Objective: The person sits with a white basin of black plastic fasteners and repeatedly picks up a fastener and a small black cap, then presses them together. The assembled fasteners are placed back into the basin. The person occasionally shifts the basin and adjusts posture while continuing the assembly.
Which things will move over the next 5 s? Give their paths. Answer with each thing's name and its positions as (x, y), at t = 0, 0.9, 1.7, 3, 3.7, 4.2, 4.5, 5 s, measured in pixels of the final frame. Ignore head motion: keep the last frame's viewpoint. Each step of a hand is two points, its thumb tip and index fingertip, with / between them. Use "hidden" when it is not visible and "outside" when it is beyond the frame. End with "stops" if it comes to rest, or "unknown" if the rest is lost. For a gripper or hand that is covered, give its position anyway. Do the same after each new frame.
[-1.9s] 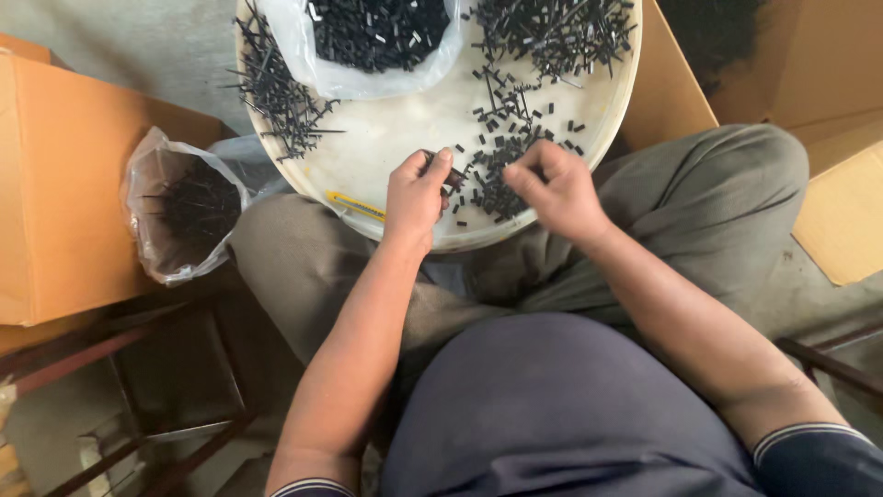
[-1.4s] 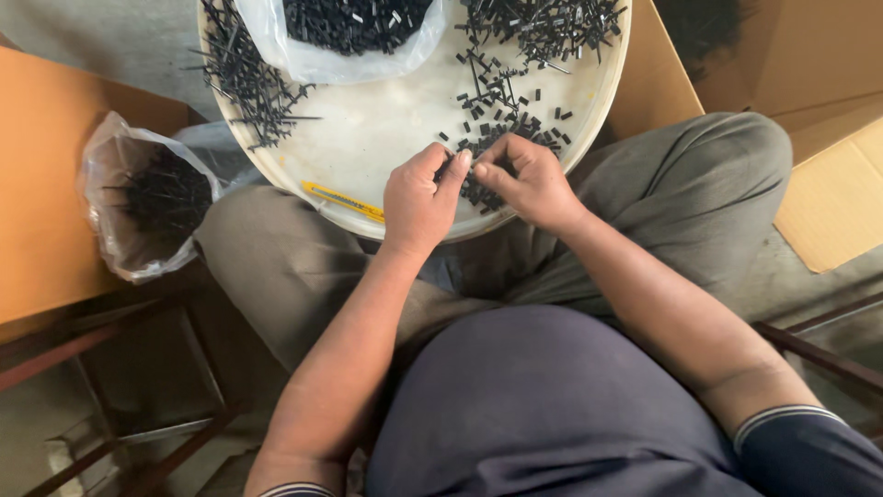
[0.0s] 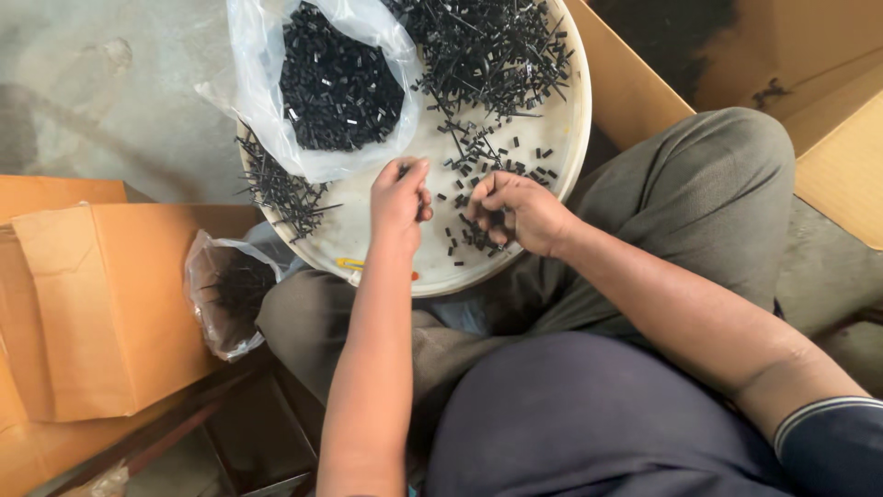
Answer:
black plastic stem with caps: (466, 142) (445, 209) (450, 215) (430, 208) (438, 207) (437, 226) (411, 216) hidden
black plastic stem with caps: hidden (435, 136) (435, 136) (435, 136) (435, 136) (435, 136) (435, 136) (429, 179)
left hand: (426, 157)/(423, 163) (459, 215)/(449, 214) (460, 222)/(447, 208) (444, 196)/(444, 214) (452, 200)/(440, 208) (434, 203)/(430, 222) (402, 191)/(403, 192) (437, 159)/(435, 167)
right hand: (489, 201)/(484, 199) (473, 200)/(469, 197) (467, 213)/(479, 209) (477, 194)/(475, 197) (474, 194)/(474, 207) (461, 237)/(473, 230) (483, 199)/(485, 201) (479, 211)/(477, 227)

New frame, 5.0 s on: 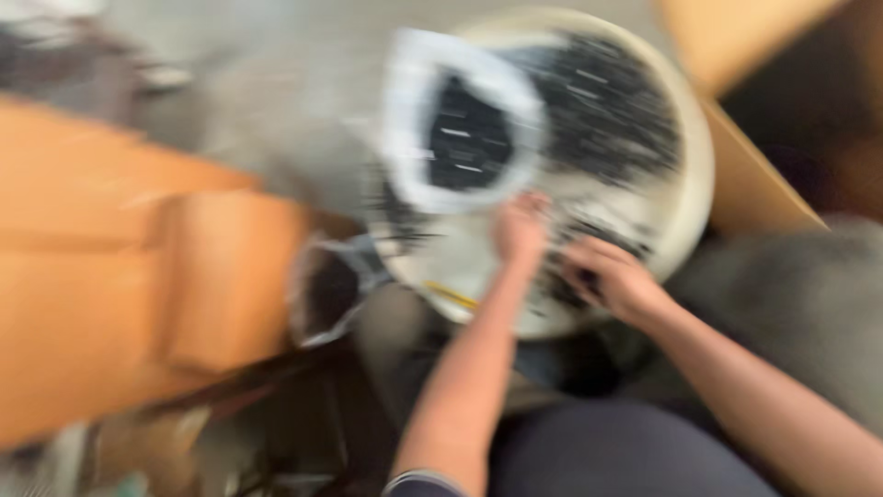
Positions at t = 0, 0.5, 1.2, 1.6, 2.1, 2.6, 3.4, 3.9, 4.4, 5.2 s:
black plastic stem with caps: (535, 210) (532, 259) (536, 271) (539, 280) (542, 276) (565, 297) (525, 275) (544, 279) (528, 278) (541, 270)
left hand: (543, 192)/(538, 200) (541, 255)/(536, 256) (558, 295)/(561, 291) (553, 267)/(550, 259) (546, 272)/(546, 266) (561, 285)/(559, 277) (532, 254)/(538, 263) (546, 271)/(538, 268) (533, 256)/(532, 269) (544, 258)/(538, 268)
right hand: (577, 249)/(571, 264) (563, 252)/(563, 258) (581, 241)/(587, 268) (582, 233)/(569, 239) (561, 259)/(564, 256) (573, 236)/(578, 254) (555, 267)/(571, 265) (551, 279)/(566, 283) (550, 279)/(566, 282) (561, 264)/(561, 261)

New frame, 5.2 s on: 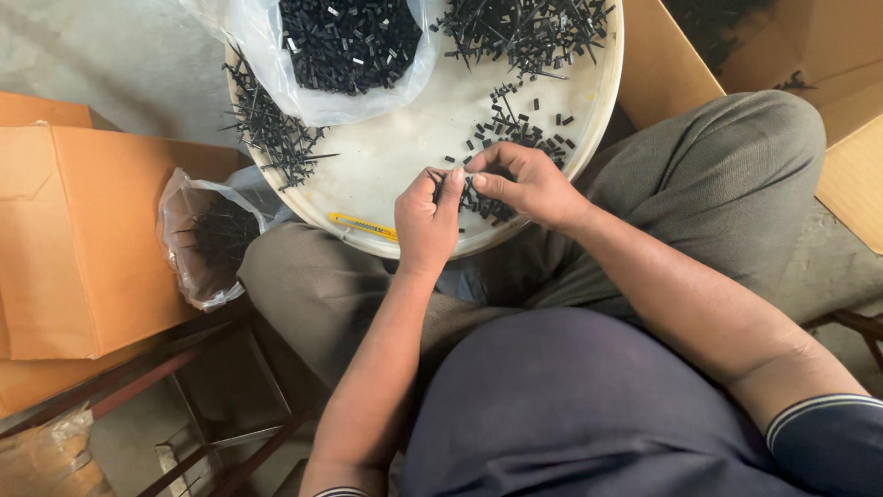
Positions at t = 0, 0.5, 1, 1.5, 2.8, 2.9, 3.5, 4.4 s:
black plastic stem with caps: hidden hidden hidden (505, 130) (456, 176) (456, 177) (457, 183) (451, 190)
left hand: (461, 170)/(457, 184) (454, 176)/(441, 191) (441, 158)/(437, 150) (515, 136)/(505, 130) (470, 167)/(459, 169) (470, 168)/(458, 169) (465, 172)/(451, 184) (471, 185)/(466, 184)
right hand: (480, 175)/(480, 173) (469, 204)/(485, 195) (525, 146)/(524, 145) (556, 111)/(546, 131) (517, 148)/(513, 155) (508, 157)/(505, 165) (478, 187)/(493, 185) (494, 157)/(489, 164)

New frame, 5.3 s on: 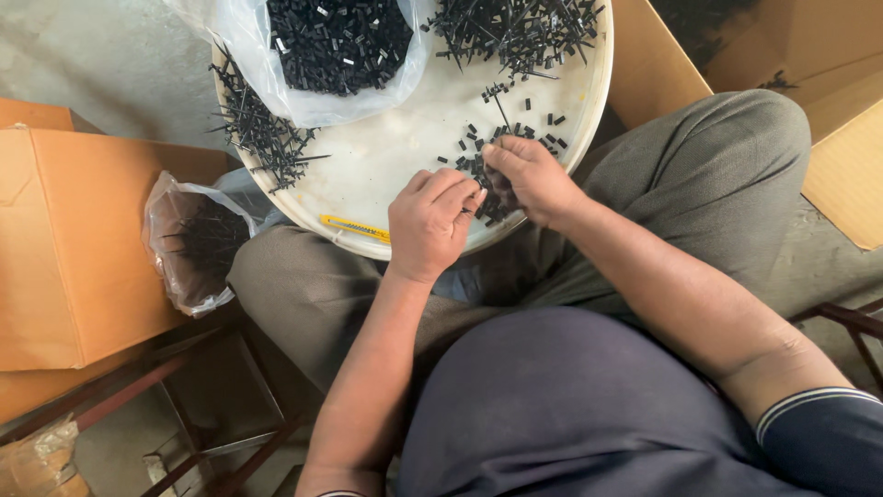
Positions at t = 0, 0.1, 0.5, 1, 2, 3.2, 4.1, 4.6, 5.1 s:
black plastic stem with caps: (469, 197) (446, 186) (458, 183) (257, 159) hidden hidden hidden hidden hidden
black plastic stem with caps: (495, 95) (495, 95) (495, 95) (495, 95) (497, 119) (470, 179) (441, 193) (426, 189) (470, 181)
left hand: (479, 194)/(470, 188) (466, 179)/(455, 178) (461, 181)/(451, 186) (275, 144)/(269, 149) (488, 127)/(477, 107) (470, 186)/(464, 183) (446, 171)/(446, 199) (441, 175)/(432, 209) (481, 187)/(468, 198)
right hand: (485, 152)/(488, 172) (491, 158)/(489, 168) (476, 194)/(487, 192) (497, 182)/(503, 186) (464, 210)/(463, 205) (474, 177)/(483, 184) (465, 193)/(481, 187) (496, 169)/(490, 166) (475, 169)/(483, 183)

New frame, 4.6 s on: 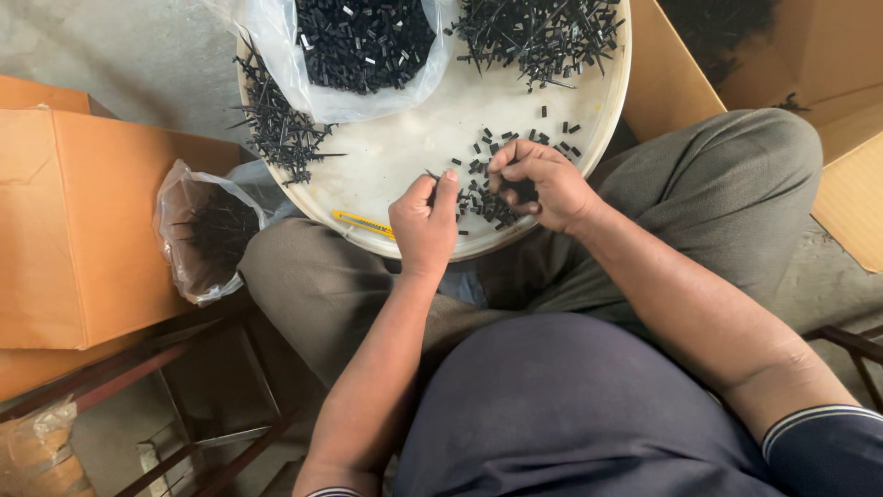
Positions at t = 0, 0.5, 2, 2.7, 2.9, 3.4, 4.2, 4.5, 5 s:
black plastic stem with caps: (439, 184) (482, 179) (272, 82) hidden hidden hidden hidden hidden hidden
left hand: (452, 170)/(441, 204) (493, 185)/(479, 195) (278, 85)/(275, 96) unknown
right hand: (507, 167)/(501, 164) (485, 166)/(492, 181) (548, 141)/(548, 141) (514, 143)/(512, 118) (496, 212)/(494, 150) (467, 243)/(455, 186) (440, 235)/(427, 177) (478, 285)/(464, 246) (540, 299)/(535, 269)

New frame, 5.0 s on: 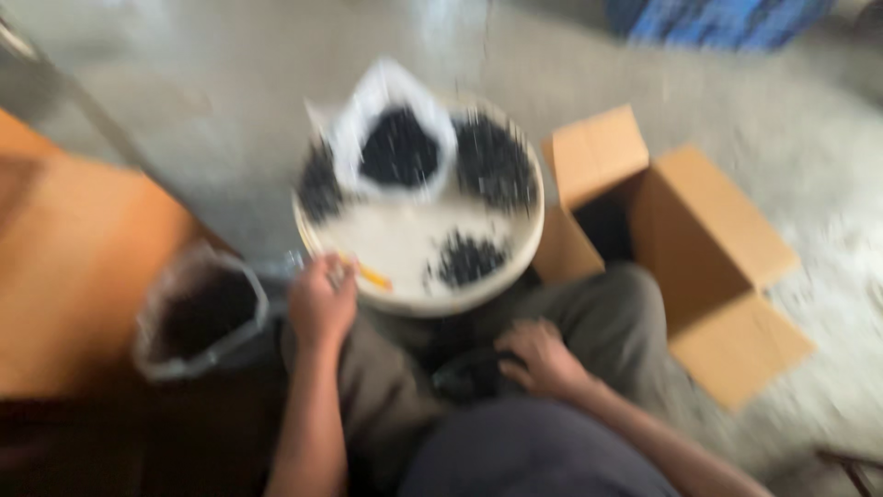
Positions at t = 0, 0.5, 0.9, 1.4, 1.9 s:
left hand: (354, 253)/(335, 250) (351, 293)/(334, 283) (349, 324)/(327, 309) (318, 366)/(301, 353) (311, 359)/(296, 346)
right hand: (500, 362)/(497, 337) (537, 362)/(534, 341) (606, 316)/(608, 288) unknown

